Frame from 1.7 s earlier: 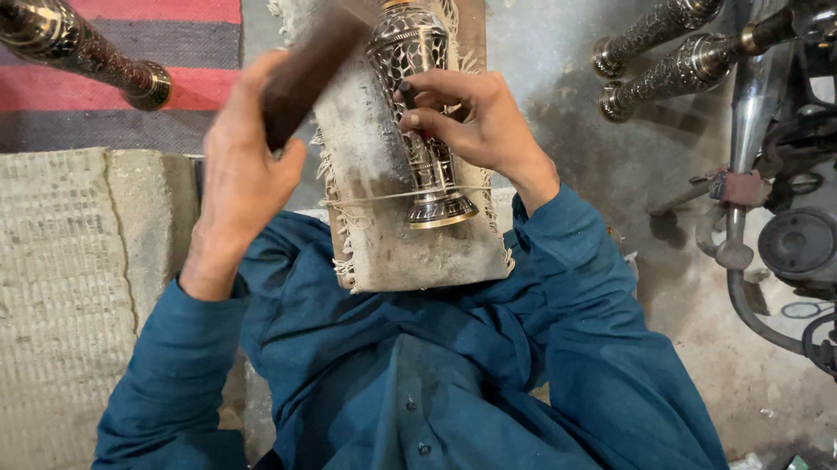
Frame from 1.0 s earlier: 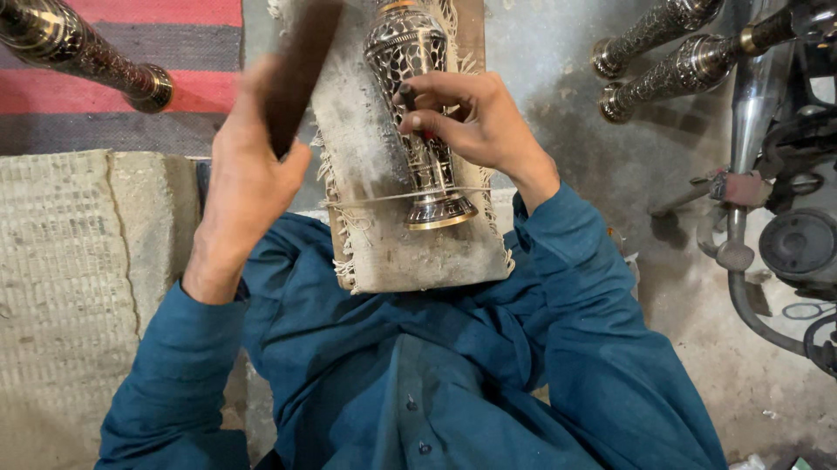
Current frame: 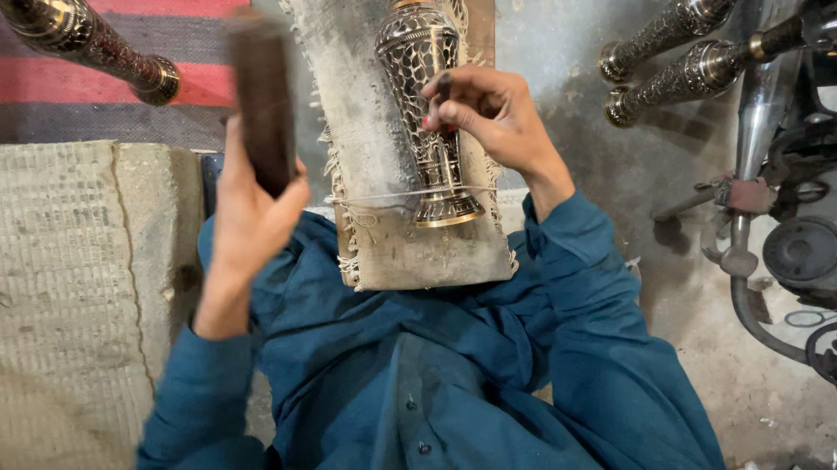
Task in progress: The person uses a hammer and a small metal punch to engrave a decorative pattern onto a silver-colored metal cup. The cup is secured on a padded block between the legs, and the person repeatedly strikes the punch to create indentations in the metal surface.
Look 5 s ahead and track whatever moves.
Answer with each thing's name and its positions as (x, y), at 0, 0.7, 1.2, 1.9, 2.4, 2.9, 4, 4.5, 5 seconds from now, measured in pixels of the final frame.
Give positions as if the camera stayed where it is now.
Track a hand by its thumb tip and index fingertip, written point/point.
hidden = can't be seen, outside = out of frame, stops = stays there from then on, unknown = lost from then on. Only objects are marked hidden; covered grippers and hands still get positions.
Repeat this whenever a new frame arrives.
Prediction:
dark wooden mallet stick: (267, 131) (304, 159) (306, 159) (303, 148) (301, 136) (310, 140) (310, 134) (292, 129) (290, 138)
small metal punch: (441, 97) (414, 120) (404, 123) (410, 113) (410, 112) (410, 111) (411, 112) (408, 114) (418, 112)
left hand: (301, 171)/(272, 118) (321, 198)/(284, 134) (310, 193)/(289, 120) (315, 184)/(283, 117) (308, 168)/(281, 101) (301, 176)/(302, 109) (303, 166)/(302, 95) (307, 152)/(274, 90) (307, 175)/(279, 114)
right hand: (439, 112)/(424, 90) (419, 131)/(407, 102) (415, 140)/(398, 112) (414, 131)/(406, 98) (416, 130)/(406, 98) (411, 131)/(405, 100) (413, 129)/(406, 107) (412, 133)/(400, 101) (422, 129)/(410, 107)

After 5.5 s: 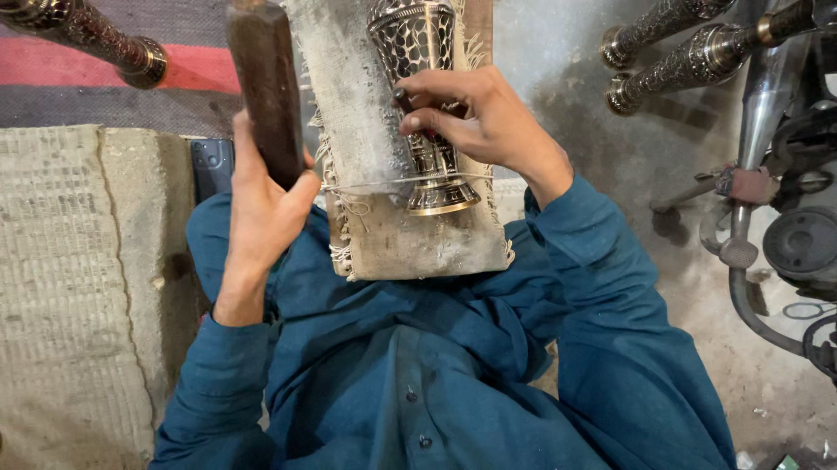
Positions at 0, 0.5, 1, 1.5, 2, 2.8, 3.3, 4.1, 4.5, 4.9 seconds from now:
dark wooden mallet stick: (273, 117) (262, 135) (289, 128) (308, 64) (313, 65) (304, 58) (320, 45) (319, 44) (304, 48) (305, 48)
small metal punch: (407, 104) (393, 122) (446, 85) (434, 87) (431, 92) (428, 92) stops
left hand: (308, 169)/(276, 108) (303, 158)/(250, 101) (303, 177)/(281, 109) (292, 123)/(290, 22) (290, 100)/(332, 16) (283, 88)/(326, 17) (298, 86)/(322, 0) (291, 74)/outside (272, 64)/(327, 6) (279, 78)/(329, 0)
right hand: (410, 118)/(396, 82) (403, 133)/(384, 109) (441, 100)/(435, 74) (432, 104)/(430, 72) (426, 106)/(424, 72) (424, 106)/(427, 82) (426, 109)/(421, 77) (422, 111)/(415, 82) stops

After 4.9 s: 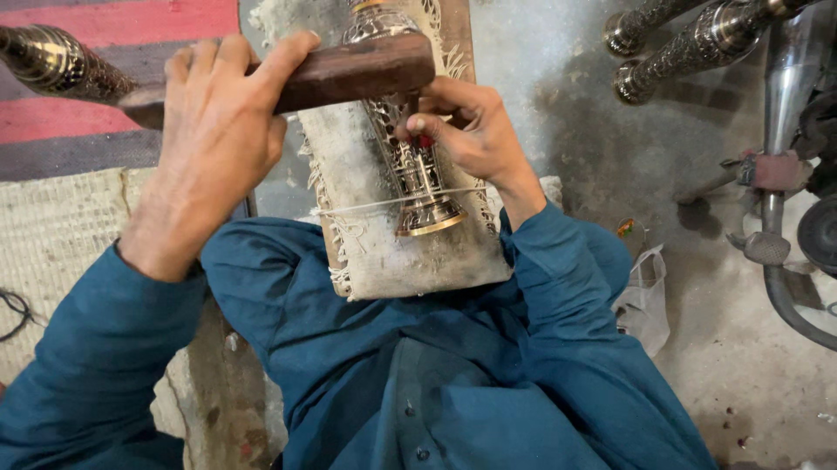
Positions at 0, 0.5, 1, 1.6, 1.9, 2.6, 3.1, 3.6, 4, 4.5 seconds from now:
dark wooden mallet stick: (285, 84) (286, 60) (257, 53) (292, 218) (289, 226) (289, 226) (305, 221) (293, 138) (279, 106) (279, 109)
small metal punch: (413, 107) (409, 100) (406, 106) (507, 100) (503, 104) (496, 118) (431, 115) (433, 106) stops
left hand: (270, 111)/(306, 34) (283, 116)/(271, 14) (285, 84)/outside (295, 247)/(291, 200) (419, 245)/(425, 205) (470, 234)/(480, 230) (325, 231)/(310, 192) (307, 178)/(280, 99) (284, 124)/(296, 50) (286, 128)/(293, 49)
right hand: (413, 123)/(403, 100) (411, 114)/(405, 84) (407, 122)/(400, 90) (510, 89)/(509, 79) (498, 100)/(506, 72) (495, 112)/(506, 83) (424, 119)/(426, 92) (424, 109)/(433, 82) (427, 107)/(437, 81) (423, 108)/(427, 84)

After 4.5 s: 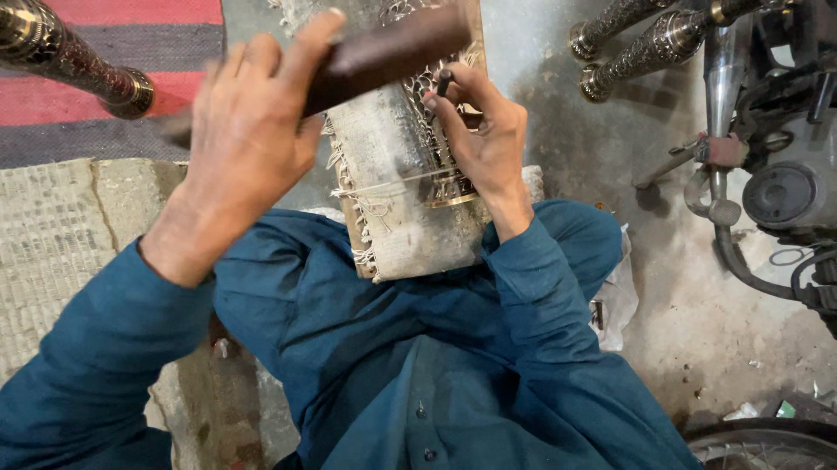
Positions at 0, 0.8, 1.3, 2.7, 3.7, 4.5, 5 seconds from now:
dark wooden mallet stick: (324, 78) (307, 73) (310, 74) (338, 66) (346, 44) (341, 43) (321, 51)
left hand: (306, 107)/(331, 23) (297, 93)/(325, 14) (285, 76)/(323, 15) (329, 123)/(323, 12) (303, 89)/(338, 12) (312, 81)/outside (294, 58)/outside

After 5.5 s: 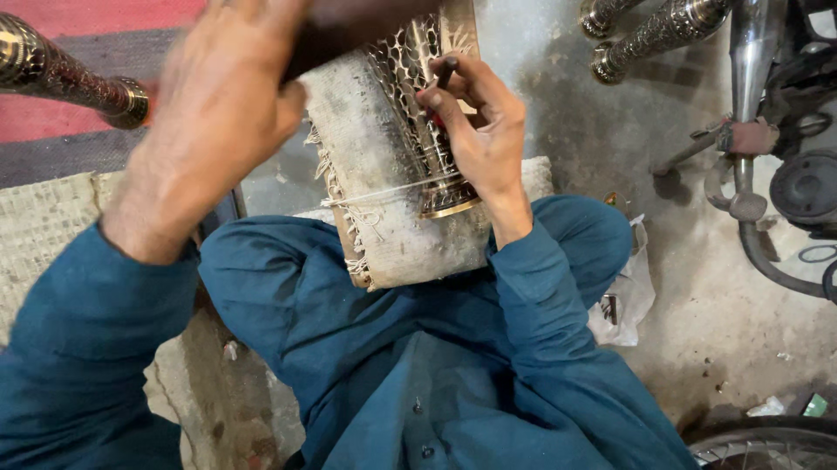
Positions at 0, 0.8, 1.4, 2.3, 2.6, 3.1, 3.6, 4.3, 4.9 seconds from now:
dark wooden mallet stick: (314, 34) (268, 92) (305, 92) (306, 91) (299, 104) (298, 87) (298, 71) (271, 96) (235, 95)
small metal punch: (442, 81) (440, 84) (423, 93) (421, 96) (421, 98) (420, 98) (419, 97) (400, 90) (446, 74)
left hand: (277, 71)/(314, 9) (320, 134)/(277, 68) (297, 144)/(277, 63) (295, 135)/(290, 50) (290, 130)/(295, 50) (293, 124)/(296, 37) (283, 122)/(301, 39) (266, 130)/(269, 53) (298, 139)/(251, 80)
right hand: (433, 92)/(438, 62) (435, 99)/(427, 62) (423, 107)/(416, 72) (420, 110)/(411, 74) (426, 114)/(413, 81) (420, 111)/(407, 79) (423, 115)/(409, 84) (404, 108)/(398, 74) (440, 88)/(436, 54)

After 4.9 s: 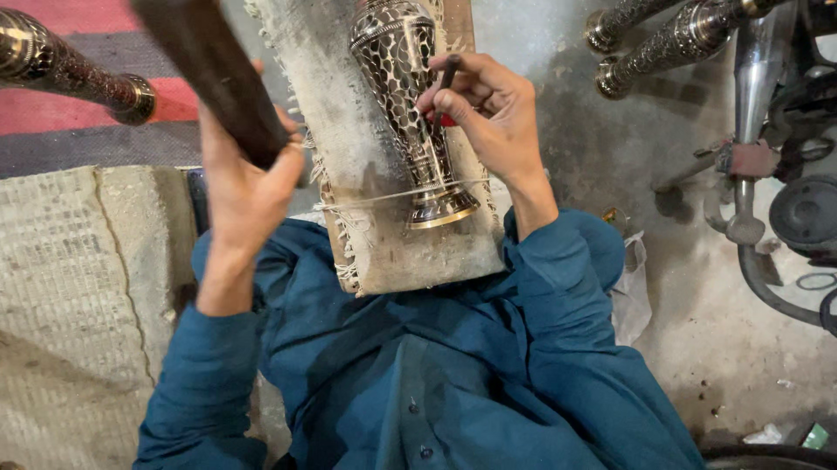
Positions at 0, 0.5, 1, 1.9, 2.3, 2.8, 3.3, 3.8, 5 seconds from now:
dark wooden mallet stick: (235, 97) (297, 75) (303, 65) (291, 63) (283, 63) (300, 53) (277, 58) (290, 50) (285, 25)
small metal punch: (445, 84) (425, 94) (423, 93) (420, 94) (420, 96) (418, 95) (422, 90) (416, 85) (415, 86)
left hand: (296, 142)/(251, 83) (290, 134)/(273, 56) (278, 100)/(302, 13) (283, 100)/(291, 14) (278, 98)/(294, 20) (274, 95)/(303, 23) (268, 92)/(299, 9) (264, 84)/(303, 1) (287, 84)/outside
right hand: (439, 97)/(436, 64) (420, 108)/(421, 77) (419, 108)/(419, 74) (414, 110)/(412, 75) (415, 111)/(412, 78) (416, 113)/(412, 78) (416, 108)/(413, 68) stops

